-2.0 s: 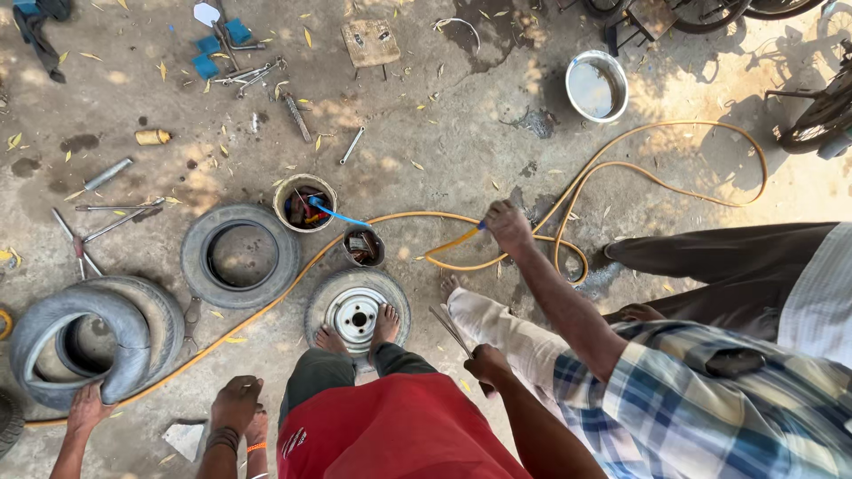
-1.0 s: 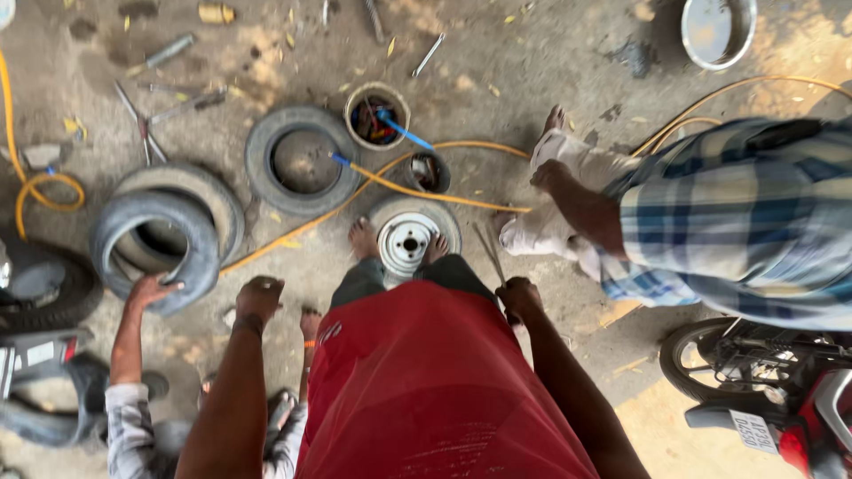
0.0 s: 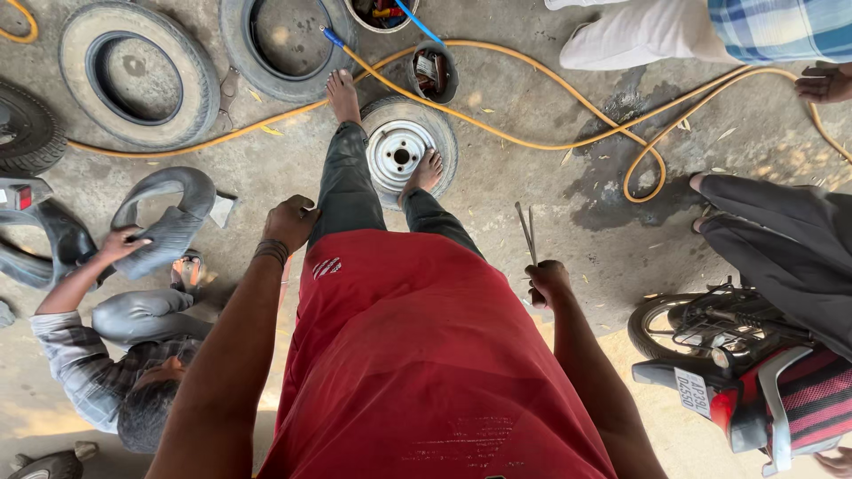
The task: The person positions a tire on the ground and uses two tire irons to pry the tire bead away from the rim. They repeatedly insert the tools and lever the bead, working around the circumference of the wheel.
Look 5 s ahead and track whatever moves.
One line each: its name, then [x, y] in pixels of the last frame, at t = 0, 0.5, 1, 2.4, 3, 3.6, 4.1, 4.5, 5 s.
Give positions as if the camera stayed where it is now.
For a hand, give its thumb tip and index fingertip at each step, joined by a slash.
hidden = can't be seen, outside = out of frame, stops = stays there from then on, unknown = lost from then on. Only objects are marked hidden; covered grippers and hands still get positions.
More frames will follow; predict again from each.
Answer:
steel tire iron with red handle: [528, 247] [486, 163] [511, 197] [485, 173] [547, 234] [540, 241] [559, 204] [534, 212] [562, 149]
steel tire iron with red handle: [534, 247] [490, 163] [516, 197] [490, 172] [551, 234] [544, 239] [562, 204] [536, 211] [565, 148]
left hand: [321, 206]/[312, 199] [268, 138]/[264, 137] [279, 156]/[271, 154] [253, 203]/[252, 204] [322, 220]/[311, 215] [337, 184]/[335, 185] [347, 222]/[338, 220] [280, 198]/[278, 198] [350, 221]/[344, 220]
right hand: [524, 265]/[526, 274] [480, 190]/[482, 198] [505, 216]/[508, 224] [481, 192]/[488, 199] [538, 251]/[539, 260] [537, 254]/[545, 257] [550, 225]/[557, 231] [529, 232]/[540, 237] [553, 168]/[560, 174]

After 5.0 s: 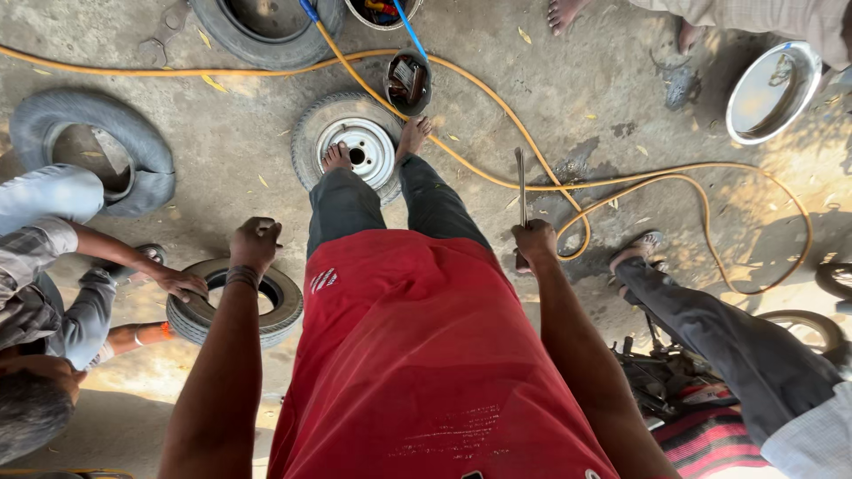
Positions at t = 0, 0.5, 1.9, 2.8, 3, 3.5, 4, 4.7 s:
steel tire iron with red handle: [522, 206] [482, 220] [452, 279] [478, 212] [481, 231] [483, 254] [432, 272] [396, 283]
steel tire iron with red handle: [524, 206] [485, 221] [455, 279] [481, 212] [484, 231] [485, 254] [438, 273] [400, 284]
left hand: [287, 217]/[280, 214] [220, 188]/[213, 183] [240, 95]/[228, 81] [261, 155]/[249, 145] [283, 206]/[274, 196] [267, 214]/[255, 204] [288, 252]/[279, 240] [361, 177]/[354, 163]
right hand: [509, 221]/[513, 229] [476, 241]/[486, 249] [441, 284]/[442, 292] [472, 234]/[477, 242] [477, 251]/[484, 257] [472, 269]/[477, 273] [427, 295]/[430, 299] [387, 297]/[386, 299]

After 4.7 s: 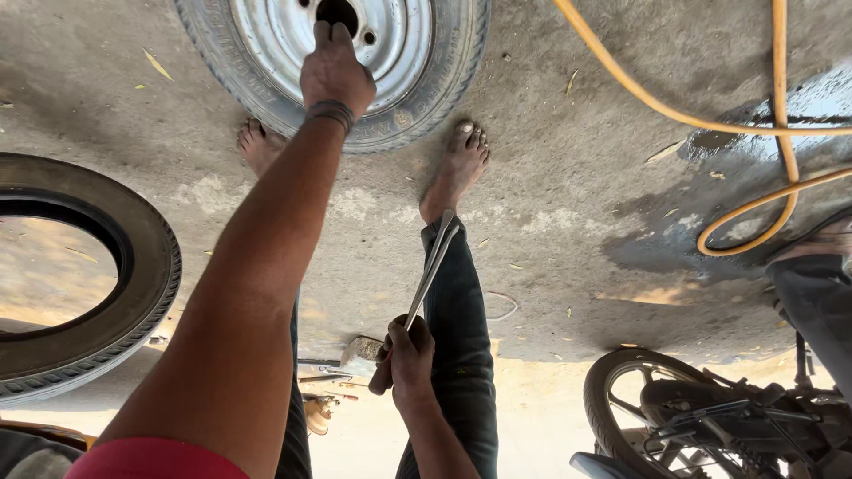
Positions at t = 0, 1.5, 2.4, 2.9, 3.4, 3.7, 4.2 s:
small tire on white steel rim: [335, 20] hidden [343, 42] stops
steel tire iron with red handle: [415, 295] [402, 285] [536, 443] outside outside outside outside
steel tire iron with red handle: [422, 298] [409, 294] [541, 445] outside outside outside outside
right hand: [394, 324]/[393, 327] [386, 317]/[384, 308] [489, 465]/[490, 445] outside/[435, 471] outside outside outside

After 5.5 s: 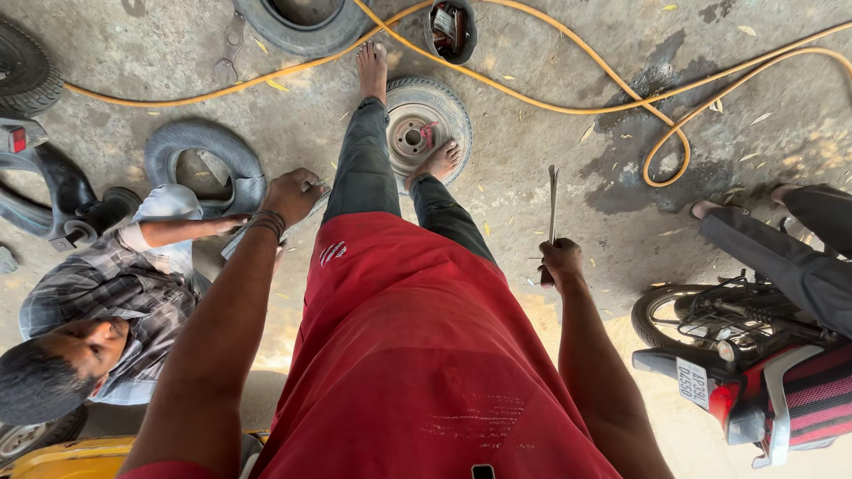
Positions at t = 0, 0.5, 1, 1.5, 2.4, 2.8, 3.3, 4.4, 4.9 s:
steel tire iron with red handle: [551, 224] [504, 169] [538, 179] [541, 212] [527, 190] [578, 203] [533, 193] [524, 35] [510, 78]
steel tire iron with red handle: [554, 224] [508, 169] [542, 178] [544, 212] [531, 190] [581, 203] [537, 193] [529, 30] [515, 74]
left hand: [323, 186]/[316, 178] [261, 112]/[255, 118] [301, 152]/[296, 147] [304, 176]/[298, 173] [305, 129]/[297, 125] [350, 196]/[344, 192] [302, 196]/[297, 195] [392, 223]/[384, 222] [344, 216]/[340, 216]
right hand: [540, 241]/[540, 247] [494, 193]/[500, 198] [526, 202]/[529, 208] [529, 228]/[531, 236] [522, 215]/[527, 223] [569, 219]/[573, 227] [527, 214]/[536, 216] [531, 63]/[543, 64] [519, 104]/[533, 90]

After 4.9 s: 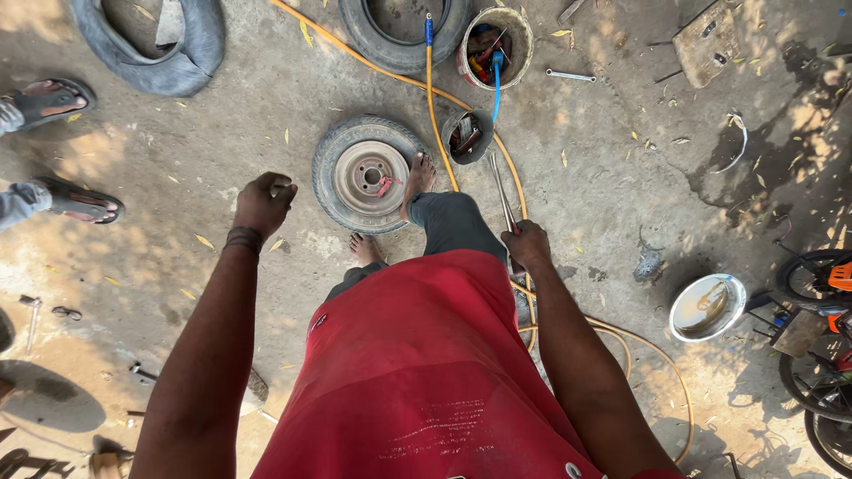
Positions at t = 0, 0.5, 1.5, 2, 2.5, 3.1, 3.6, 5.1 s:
small tire on white steel rim: [371, 174] [371, 174] [371, 174] [370, 191] [390, 197] [383, 187] stops
steel tire iron with red handle: [505, 208] [474, 213] [426, 280] [438, 308] [461, 323] [440, 293] [381, 262] [320, 182]
steel tire iron with red handle: [510, 208] [476, 212] [428, 278] [439, 306] [464, 323] [436, 296] [406, 276] [375, 135]
small red rubber strip: [385, 185] [385, 185] [407, 213] [448, 300] stops
left hand: [298, 184]/[290, 181] [307, 298]/[299, 298] [401, 216]/[398, 209] [370, 177]/[372, 179] [384, 175]/[382, 177] [356, 227]/[337, 239] [378, 269]/[387, 267] [320, 190]/[323, 187]
right hand: [498, 229]/[511, 229] [475, 238]/[483, 236] [429, 292]/[434, 295] [439, 314]/[446, 314] [441, 317]/[452, 310] [447, 309]/[454, 307] [417, 295]/[412, 294] [380, 135]/[379, 131]

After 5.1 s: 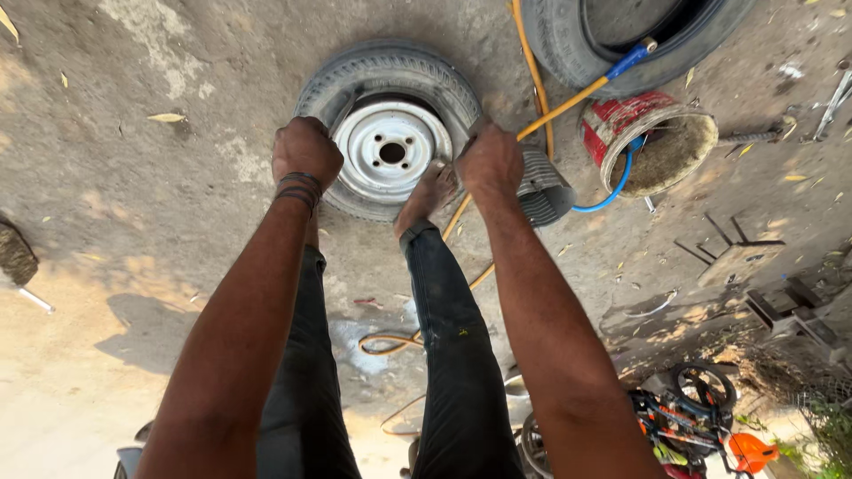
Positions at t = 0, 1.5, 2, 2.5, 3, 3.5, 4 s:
steel tire iron with red handle: [333, 125] [375, 102] [381, 121] [386, 138] [375, 215] [374, 219] [373, 176]
steel tire iron with red handle: [465, 137] [462, 119] [459, 140] [478, 230] [456, 256] [458, 221] [431, 187]
left hand: [326, 141]/[332, 134] [379, 106]/[366, 98] [403, 113]/[402, 112] [405, 139]/[403, 137] [384, 240]/[370, 213] [392, 262]/[374, 234] [387, 235]/[370, 203]
right hand: [472, 146]/[474, 135] [472, 136]/[472, 125] [468, 163]/[475, 154] [482, 257]/[488, 252] [470, 288]/[471, 277] [479, 241]/[477, 241] [431, 205]/[437, 211]

